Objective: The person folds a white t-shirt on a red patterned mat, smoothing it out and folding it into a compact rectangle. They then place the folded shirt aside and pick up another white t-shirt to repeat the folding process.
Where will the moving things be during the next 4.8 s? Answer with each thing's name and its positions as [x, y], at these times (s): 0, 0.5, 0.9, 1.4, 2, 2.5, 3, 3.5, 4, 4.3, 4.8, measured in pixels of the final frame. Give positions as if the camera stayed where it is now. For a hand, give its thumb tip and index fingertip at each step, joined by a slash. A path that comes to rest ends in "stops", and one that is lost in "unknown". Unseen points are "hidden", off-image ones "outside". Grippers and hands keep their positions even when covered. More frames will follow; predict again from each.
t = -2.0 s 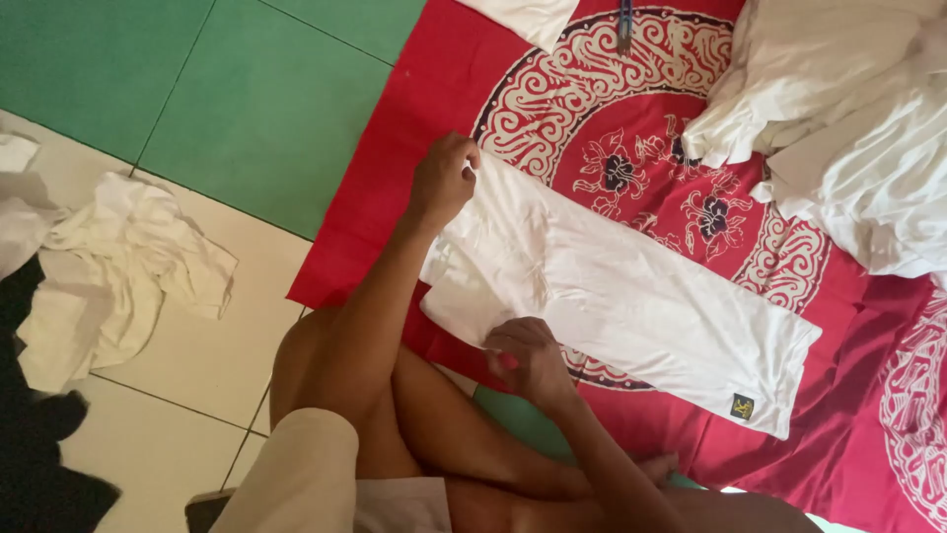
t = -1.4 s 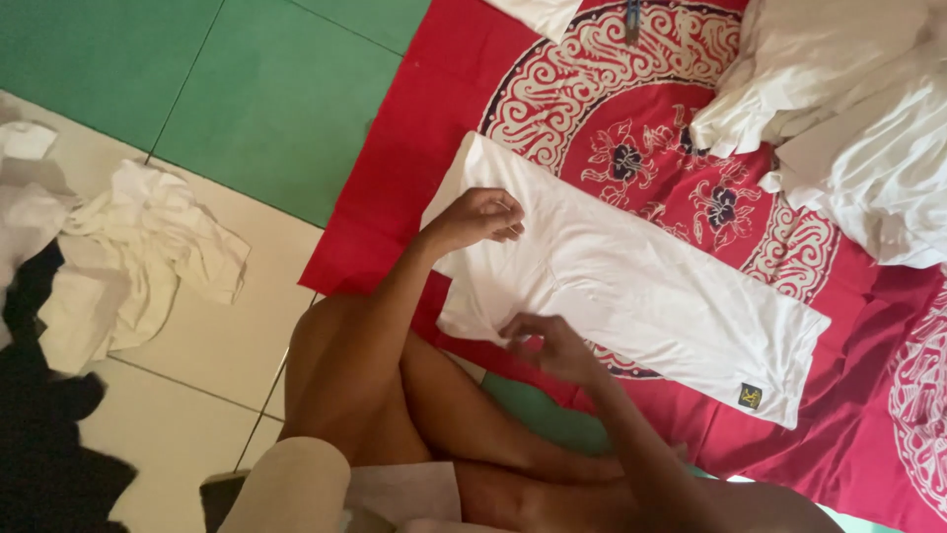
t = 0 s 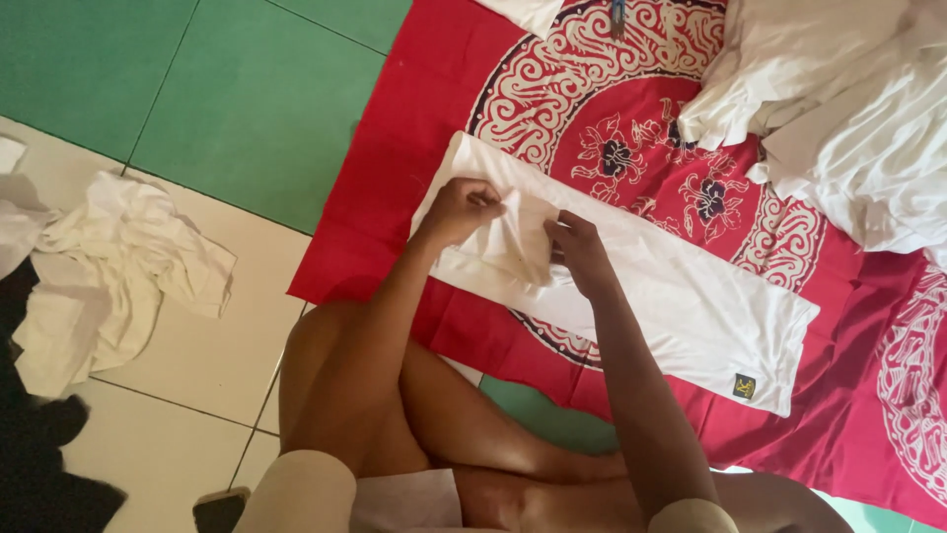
white t-shirt: [616, 281] [615, 277] [619, 277] [624, 281] [627, 281] [625, 276] [620, 279] [619, 270] [627, 281] [644, 286] [630, 291]
left hand: [503, 210]/[501, 203] [503, 186]/[487, 134] [481, 231]/[471, 221] [484, 226]/[461, 204] [525, 240]/[512, 173] [509, 221]/[509, 169] [532, 231]/[517, 175] [521, 229]/[515, 175] [511, 227]/[505, 170] [505, 223]/[499, 165] [535, 259]/[544, 211]
right hand: [544, 221]/[538, 215] [552, 218]/[568, 193] [550, 231]/[574, 194] [563, 199]/[577, 180] [550, 235]/[579, 194] [673, 280]/[704, 247] [786, 307]/[819, 291] [817, 303]/[818, 304] [744, 309]/[772, 279] [785, 314]/[811, 293] [791, 357]/[817, 366]

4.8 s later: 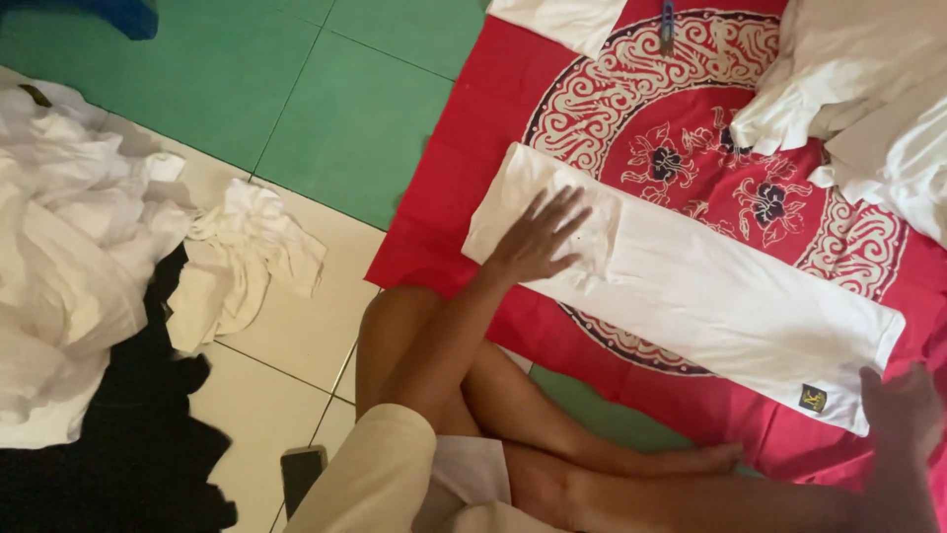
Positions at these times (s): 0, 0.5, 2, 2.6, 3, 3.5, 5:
white t-shirt: [681, 289] [677, 278] [686, 278] [689, 283] [675, 278] [658, 273] [647, 264]
left hand: [584, 254]/[592, 207] [564, 240]/[566, 192] [781, 328]/[775, 295] [805, 361]/[823, 327] [796, 393]/[808, 316] [791, 350]/[803, 283] [730, 306]/[740, 299]
right hand: [866, 365]/[899, 378] [835, 361]/[870, 370] [837, 327]/[842, 300] [834, 320]/[839, 296] [786, 355]/[839, 287] [811, 312]/[824, 292] [779, 321]/[771, 318]

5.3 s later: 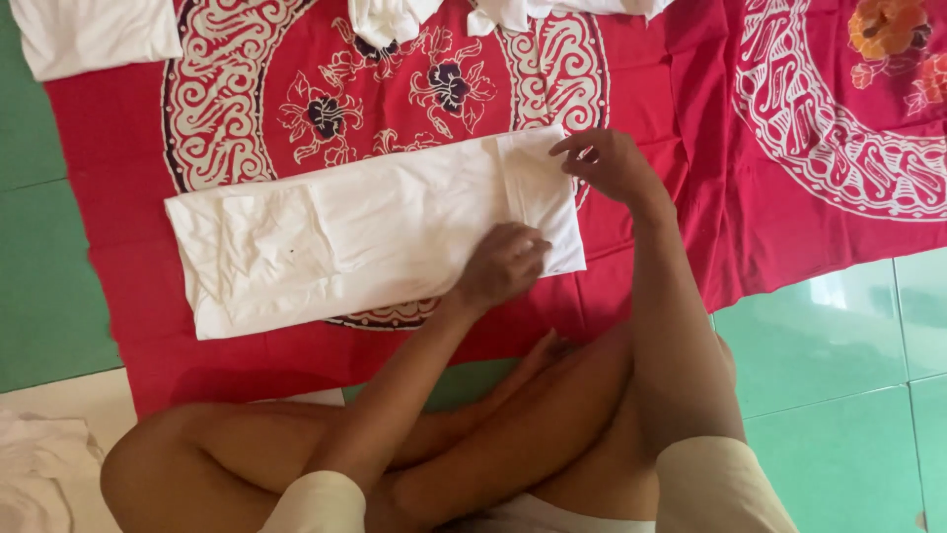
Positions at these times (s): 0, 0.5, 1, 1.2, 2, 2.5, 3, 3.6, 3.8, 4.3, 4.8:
white t-shirt: [376, 231] [379, 233] [379, 229] [339, 240] [283, 261] [262, 264] [246, 294] [261, 304] [286, 254] [277, 223] [354, 253]
left hand: [544, 254]/[547, 249] [595, 253]/[583, 240] [582, 250]/[568, 250] [485, 264]/[476, 262] [243, 320]/[244, 305] [198, 328]/[195, 315] [189, 338]/[184, 325] [149, 354]/[126, 326] [112, 248]/[87, 228] [209, 305]/[195, 304] [325, 371]/[317, 354]
right hand: [566, 167]/[553, 149] [574, 159]/[545, 147] [577, 164]/[548, 146] [516, 150]/[501, 138] [220, 198]/[224, 179] [169, 223]/[159, 202] [206, 251]/[194, 233] [418, 247]/[418, 217] [398, 145]/[405, 116] [430, 268]/[421, 248] [453, 334]/[442, 325]

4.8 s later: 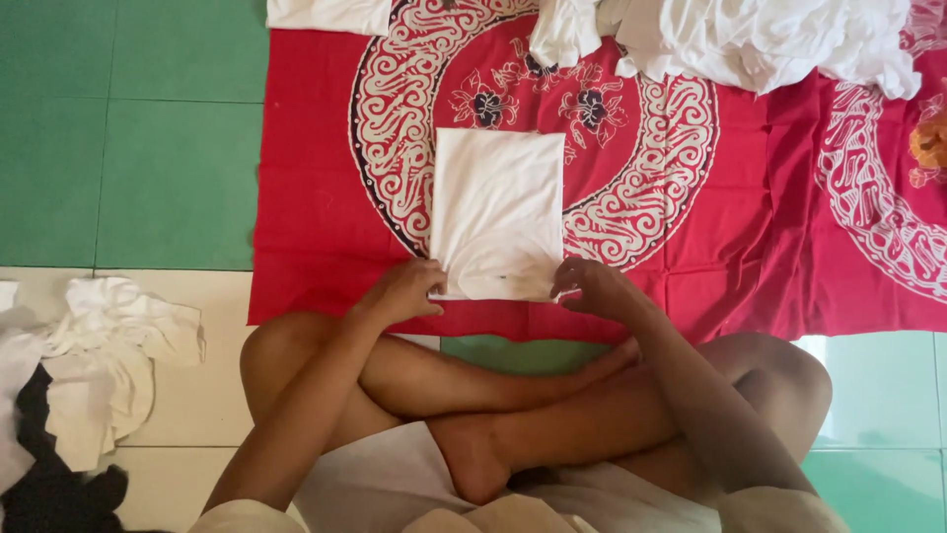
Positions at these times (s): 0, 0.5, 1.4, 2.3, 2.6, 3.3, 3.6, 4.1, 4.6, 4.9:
white t-shirt: [497, 215] [501, 216] [501, 216] [505, 216] [502, 217] [505, 216] [503, 219] [516, 229] [496, 227] [506, 223]
left hand: [440, 313]/[438, 295] [445, 286]/[433, 287] [441, 275]/[433, 270] [523, 206]/[500, 139] [506, 190]/[499, 148] [486, 250]/[472, 210] [495, 262]/[482, 230] [489, 271]/[483, 244] [487, 230]/[471, 185] [489, 222]/[467, 190]
right hand: [564, 302]/[555, 293] [554, 287]/[565, 293] [554, 284]/[563, 292] [568, 145]/[584, 131] [503, 176]/[518, 136] [527, 275]/[541, 231] [527, 264]/[545, 231] [488, 243]/[510, 213] [547, 249]/[568, 220] [538, 252]/[557, 245]

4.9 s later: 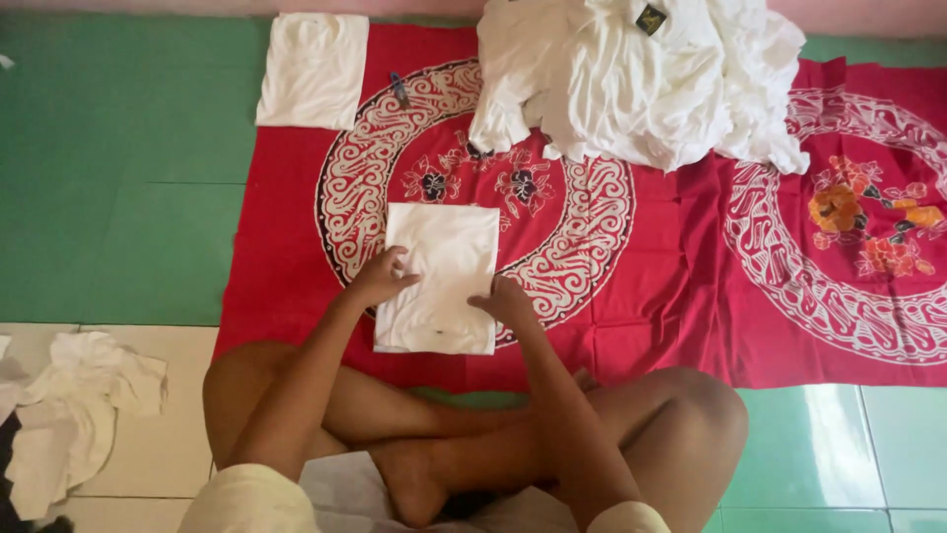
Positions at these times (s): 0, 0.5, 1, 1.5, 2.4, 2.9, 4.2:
white t-shirt: [438, 278] [449, 281] [449, 277] [443, 278] [444, 247] [442, 253] [453, 267]
left hand: [420, 278]/[404, 251] [416, 269]/[407, 233] [428, 217]/[435, 198] [442, 212]/[438, 206] [372, 235]/[370, 230] [371, 241]/[368, 226] [373, 180]/[346, 158]
right hand: [465, 304]/[487, 297] [473, 306]/[493, 280] [450, 329]/[485, 316] [451, 333]/[477, 318] [503, 226]/[511, 218] [480, 243]/[509, 218] [305, 64]/[310, 56]

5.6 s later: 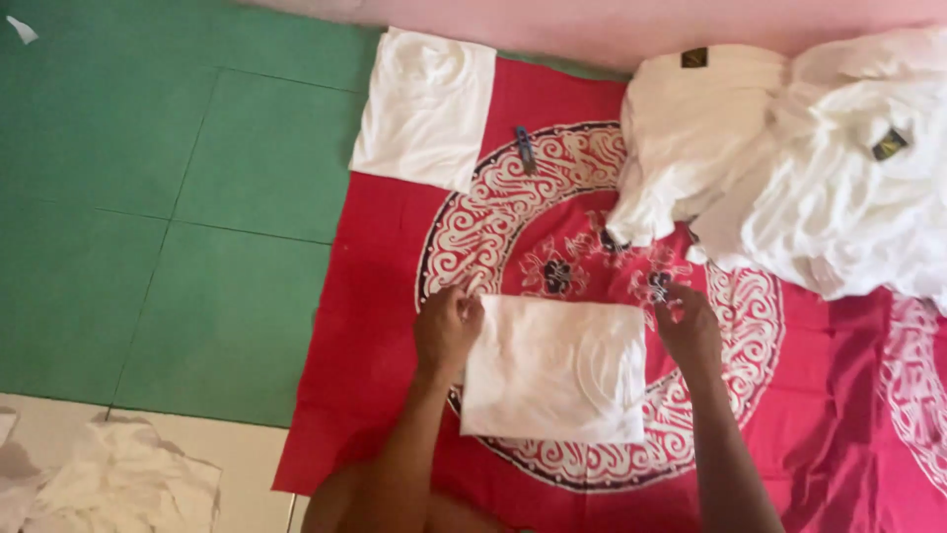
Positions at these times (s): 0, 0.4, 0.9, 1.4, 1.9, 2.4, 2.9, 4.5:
white t-shirt: [553, 369] [546, 360] [549, 327] [451, 126] [431, 118] [432, 105] stops
left hand: [473, 297]/[464, 307] [487, 359]/[472, 362] [485, 341]/[465, 301] [428, 174]/[417, 166] [419, 175]/[386, 173] [452, 192]/[391, 186] [516, 396]/[517, 350] [577, 391]/[562, 362]
right hand: [657, 306]/[666, 285] [619, 368]/[634, 362] [602, 316]/[621, 275] [467, 53]/[456, 24] [404, 84]/[416, 54] [538, 264]/[558, 216] [646, 458]/[672, 413] unknown

